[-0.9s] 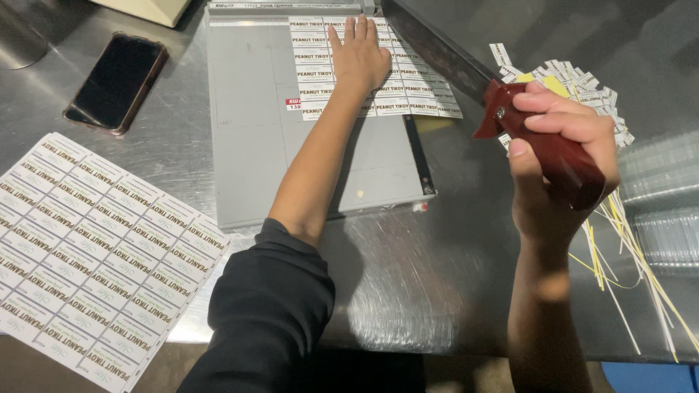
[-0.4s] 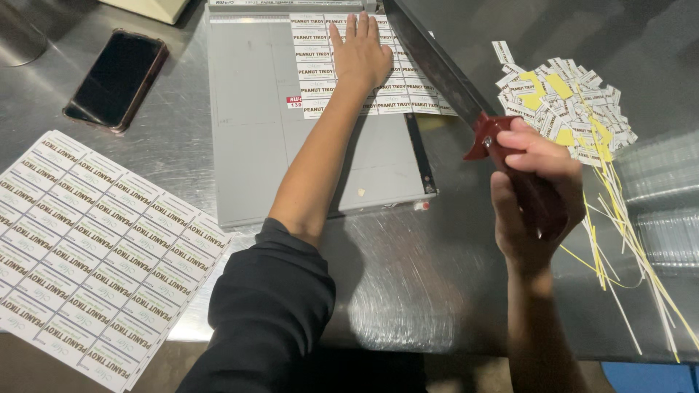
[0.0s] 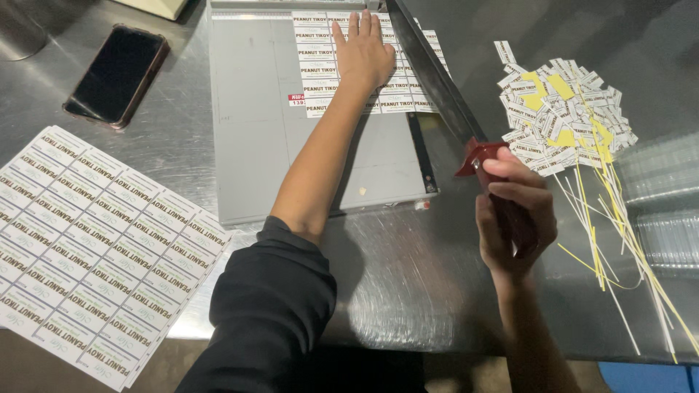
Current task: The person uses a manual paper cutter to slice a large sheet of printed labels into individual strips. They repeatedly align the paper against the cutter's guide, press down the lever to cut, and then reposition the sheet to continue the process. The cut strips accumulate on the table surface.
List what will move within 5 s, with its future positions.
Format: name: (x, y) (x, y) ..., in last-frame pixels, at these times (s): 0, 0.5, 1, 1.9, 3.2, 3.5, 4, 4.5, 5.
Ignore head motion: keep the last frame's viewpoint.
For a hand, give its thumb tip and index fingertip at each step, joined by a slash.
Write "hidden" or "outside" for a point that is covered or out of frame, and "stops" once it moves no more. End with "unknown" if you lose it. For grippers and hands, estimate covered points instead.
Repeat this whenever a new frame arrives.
paper cutter blade arm with red handle: (465, 129) (454, 140) (452, 145) (443, 149) (503, 82) (499, 89) (481, 110) (460, 126) (453, 138)
small sheet of Peanut Tikoy labels: (377, 64) (378, 64) (379, 64) (379, 65) (397, 67) (400, 65) stops
right hand: (483, 194)/(498, 187) (466, 210)/(479, 205) (459, 217)/(473, 212) (453, 223)/(465, 221) (528, 122)/(550, 106) (525, 131)/(545, 110) (497, 163)/(521, 151) (480, 191)/(491, 185) (468, 208)/(481, 202)

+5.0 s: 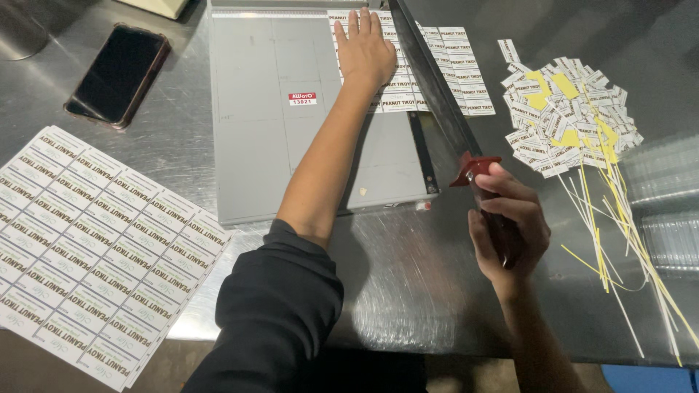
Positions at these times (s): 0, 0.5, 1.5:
paper cutter blade arm with red handle: (461, 140) (451, 146) (444, 149)
right hand: (474, 209)/(488, 204) (460, 220)/(475, 216) (451, 227)/(464, 224)

